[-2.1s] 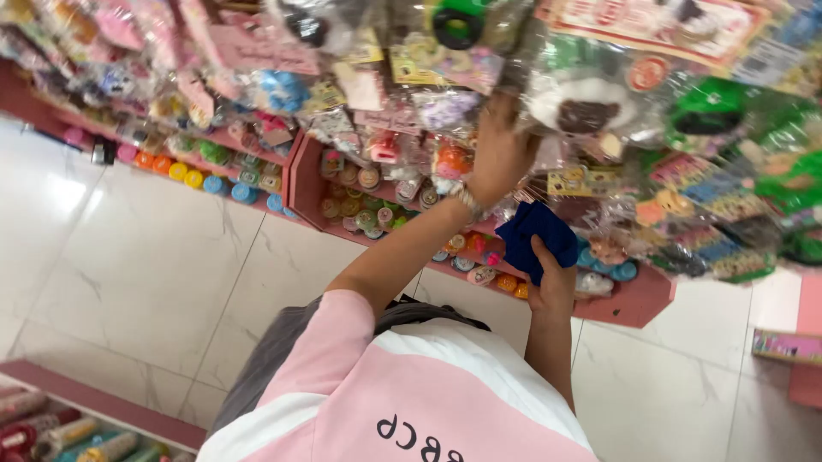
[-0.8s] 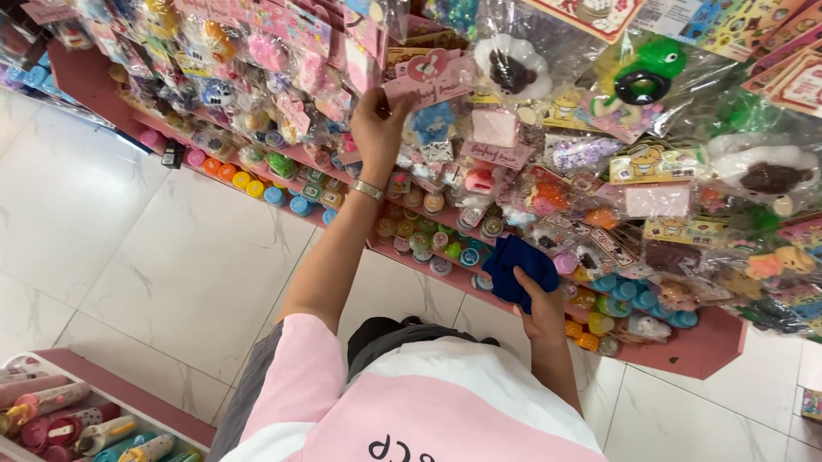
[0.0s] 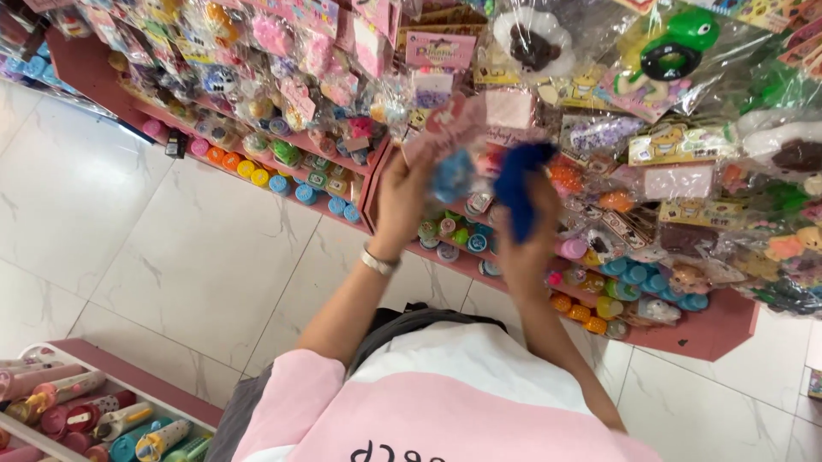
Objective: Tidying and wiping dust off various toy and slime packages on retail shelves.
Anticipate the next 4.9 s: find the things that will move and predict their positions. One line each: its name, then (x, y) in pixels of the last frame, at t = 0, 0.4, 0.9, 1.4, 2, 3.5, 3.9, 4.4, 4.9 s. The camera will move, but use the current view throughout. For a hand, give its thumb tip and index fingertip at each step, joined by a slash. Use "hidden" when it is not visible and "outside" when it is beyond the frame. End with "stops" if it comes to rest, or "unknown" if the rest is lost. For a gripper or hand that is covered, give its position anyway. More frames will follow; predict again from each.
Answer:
dark blue cloth: (520, 186) (521, 153) (517, 203) (507, 169) (509, 142) (405, 173) (351, 77) (391, 137) (376, 159)
sky-blue character toy packet with pink heart header: (450, 151) (462, 178) (474, 198) (439, 91) (437, 36) (444, 51) stops
pink toy packet with multicolored header: (313, 35) (313, 35) (313, 35) (313, 35) (313, 35) (366, 35) (335, 50) (326, 94) (321, 60)
left hand: (430, 157)/(439, 145) (424, 179)/(434, 168) (459, 179)/(457, 169) (419, 74)/(415, 72) (413, 25)/(408, 21) (360, 39)/(353, 50) (346, 93)/(359, 85) (328, 97)/(342, 98) (331, 63)/(337, 74)
right hand: (498, 209)/(529, 179) (515, 157)/(511, 162) (484, 213)/(483, 187) (507, 163)/(500, 148) (508, 137)/(502, 125) (406, 171)/(411, 157) (333, 116)/(343, 59) (400, 129)/(392, 106) (368, 162)/(385, 137)

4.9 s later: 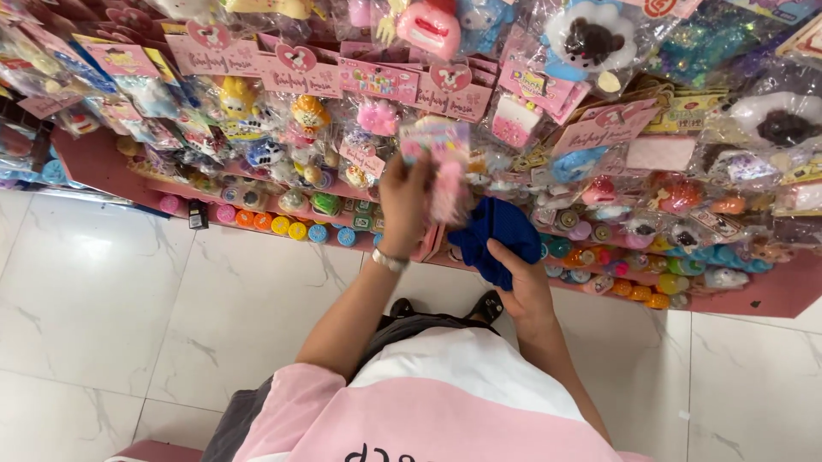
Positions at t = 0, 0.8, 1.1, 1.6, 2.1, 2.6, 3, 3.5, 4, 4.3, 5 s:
dark blue cloth: (496, 239) (510, 234) (527, 232) (520, 239) (464, 193) (477, 196) (460, 212) (500, 199) (502, 177) (488, 174) (472, 183)
pink toy packet with multicolored header: (441, 167) (435, 112) (466, 109) stops
pink flower toy packet: (378, 100) (378, 100) (378, 100) (407, 117) (415, 183) (412, 228) (394, 202) (419, 117) (418, 100) (431, 103) (431, 103)
left hand: (425, 156)/(430, 163) (425, 99)/(413, 108) (383, 103)/(358, 96) (385, 102)/(382, 115) (403, 182)/(411, 172) (396, 207)/(408, 199) (381, 183)/(387, 184) (396, 100)/(393, 115) (389, 89)/(384, 101) (387, 78)/(374, 91) (375, 94)/(342, 89)
right hand: (491, 245)/(495, 214) (507, 239)/(509, 210) (524, 236)/(524, 208) (520, 245)/(519, 218) (454, 218)/(483, 177) (467, 190)/(440, 179) (450, 224)/(443, 213) (498, 209)/(495, 187) (501, 187)/(495, 165) (488, 181)/(480, 162) (467, 192)/(466, 170)

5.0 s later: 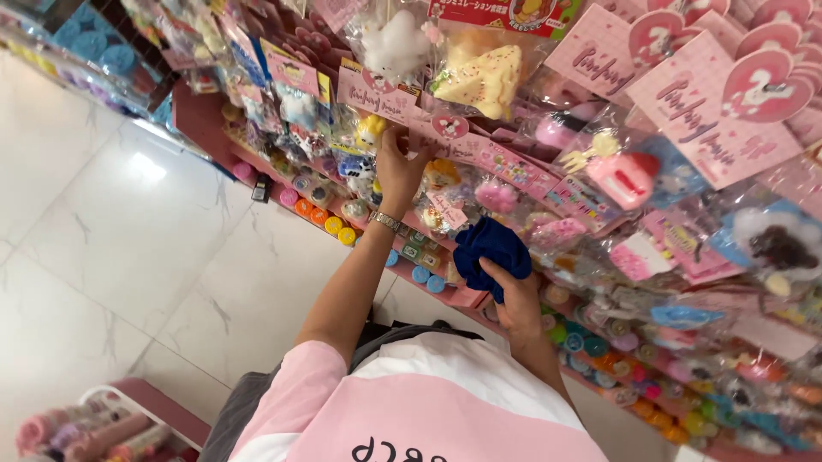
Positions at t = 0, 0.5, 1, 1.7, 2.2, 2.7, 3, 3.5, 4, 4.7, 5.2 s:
dark blue cloth: (491, 257) (468, 267) (395, 202) (430, 260) (469, 284) (465, 279) (459, 275) (447, 273) (431, 238) (350, 184) (333, 225)
orange toy packet with pink heart header: (443, 151) (430, 188) (367, 179) (374, 215) (418, 171) (412, 152) stops
yellow bunny toy packet with pink heart header: (375, 112) (375, 112) (375, 112) (375, 112) (375, 112) (375, 112) (375, 112) (380, 121) (348, 153) (252, 161) (279, 202)
left hand: (434, 146)/(406, 131) (418, 170)/(426, 175) (363, 191)/(383, 183) (373, 189)/(383, 189) (424, 145)/(424, 148) (417, 151)/(401, 145) (364, 113)/(341, 95) (369, 114)/(363, 116) (332, 144)/(346, 147) (224, 157)/(245, 151) (261, 179)/(272, 182)
right hand: (484, 264)/(489, 243) (489, 282)/(481, 271) (367, 234)/(393, 197) (409, 264)/(421, 242) (459, 291)/(480, 275) (456, 285)/(477, 266) (451, 280)/(473, 258) (439, 282)/(457, 259) (438, 242)/(451, 223) (346, 188)/(350, 171) (304, 236)/(309, 206)

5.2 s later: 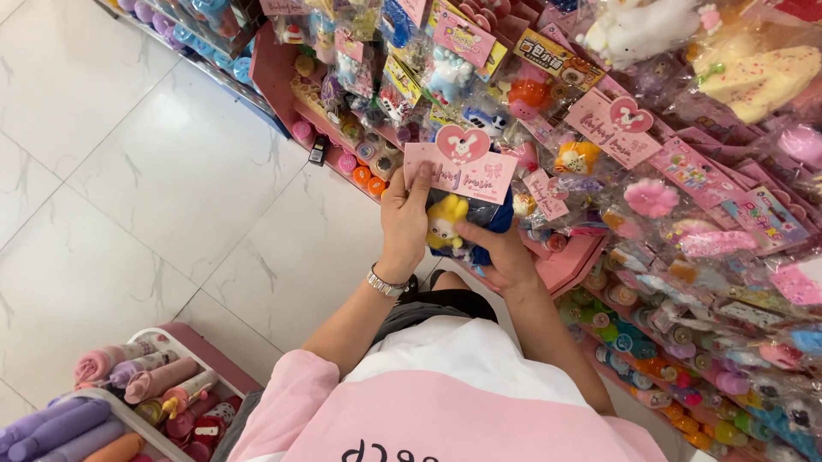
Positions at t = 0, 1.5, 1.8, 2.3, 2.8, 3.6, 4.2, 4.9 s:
dark blue cloth: (488, 221) (558, 224) (555, 223) (542, 224) (533, 218) (547, 197) (583, 160) (527, 164)
yellow bunny toy packet with pink heart header: (453, 195) (521, 117) (488, 102) stops
pale blue and white toy packet with small pink header: (456, 56) (456, 56) (456, 56) (454, 99) (464, 93) (531, 232) (482, 172) (488, 171)
left hand: (425, 168)/(431, 172) (502, 92)/(497, 101) (502, 134)/(479, 133) (437, 97)/(415, 86) (429, 90)/(440, 84) (520, 230)/(526, 227) (470, 173)/(479, 175) (469, 175)/(480, 160)
right hand: (460, 230)/(460, 198) (553, 229)/(555, 216) (551, 228)/(551, 212) (538, 232)/(536, 216) (536, 222)/(530, 199) (579, 221)/(545, 172) (565, 169)/(604, 142) (512, 168)/(500, 148)

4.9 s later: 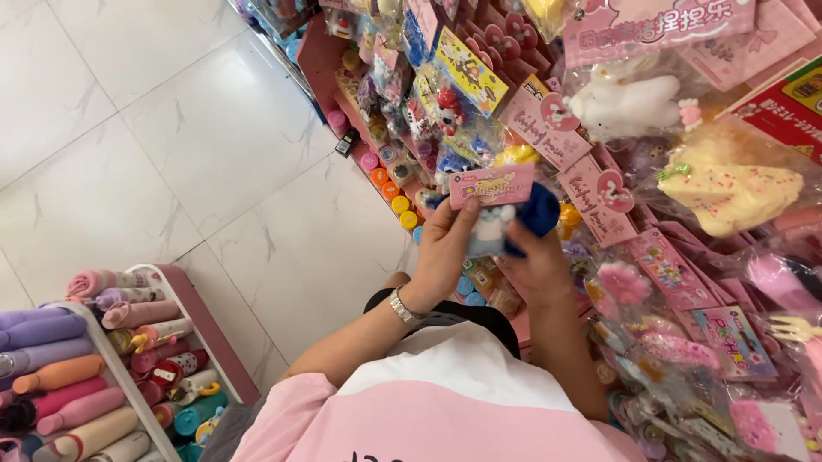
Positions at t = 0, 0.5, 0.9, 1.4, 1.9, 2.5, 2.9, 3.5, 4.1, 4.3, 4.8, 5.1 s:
dark blue cloth: (532, 213) (502, 209) (470, 200) (459, 219) (446, 218) (409, 210) (402, 212) (396, 205) (344, 94) (333, 84) (357, 152) (387, 153)
pale blue and white toy packet with small pink header: (491, 208) (468, 194) (419, 121) (440, 114) (458, 105) stops
dark blue toy packet with pink heart header: (417, 28) (417, 28) (417, 28) (417, 28) (417, 28) (417, 28) (418, 51) (393, 37) (327, 49) (302, 45) (296, 109) (314, 104)
left hand: (470, 205)/(486, 194) (457, 187)/(452, 172) (410, 107)/(420, 112) (444, 96)/(447, 110) (421, 92)/(413, 81) (419, 30)/outside (415, 30)/outside (397, 30)/(392, 23) (325, 63)/(336, 80) (306, 66)/(335, 73) (315, 70)/(331, 80) (351, 87)/(355, 88)
right hand: (515, 212)/(512, 190) (470, 228)/(477, 185) (461, 195)/(470, 183) (453, 209)/(457, 207) (441, 212)/(443, 209) (407, 203)/(410, 200) (402, 208)/(411, 203) (395, 201)/(402, 195) (313, 128)/(313, 78) (300, 118)/(305, 67) (335, 163)/(356, 127) (360, 148)/(380, 131)

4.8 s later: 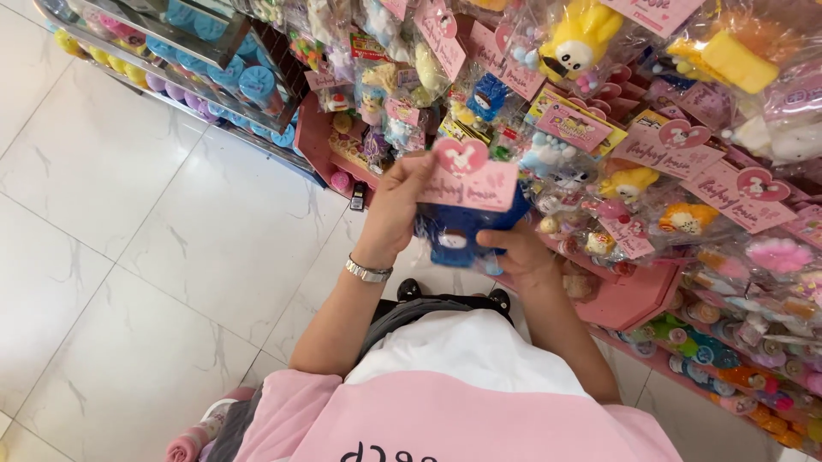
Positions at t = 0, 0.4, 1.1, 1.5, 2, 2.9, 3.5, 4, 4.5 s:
dark blue cloth: (495, 218) (510, 205) (564, 197) (546, 186) (546, 186) (533, 188) (502, 105) (497, 111) (556, 125)
dark blue toy packet with pink heart header: (461, 209) (472, 194) (520, 80) (509, 52) (516, 43) stops
cream toy packet with pink heart header: (435, 55) (435, 55) (435, 55) (435, 55) (435, 41) (448, 51) (415, 106) (444, 142) (489, 151)
left hand: (423, 159)/(435, 161) (463, 160)/(461, 158) (494, 70)/(486, 73) (486, 69)/(457, 66) (457, 37)/outside (438, 44)/(434, 33) (394, 118)/(399, 111) (409, 139)/(414, 129) (457, 143)/(455, 139)
right hand: (483, 238)/(475, 194) (483, 211)/(487, 186) (557, 192)/(562, 181) (540, 180)/(537, 174) (540, 181)/(538, 173) (530, 185)/(522, 176) (476, 133)/(492, 90) (482, 125)/(466, 117) (521, 145)/(525, 121)

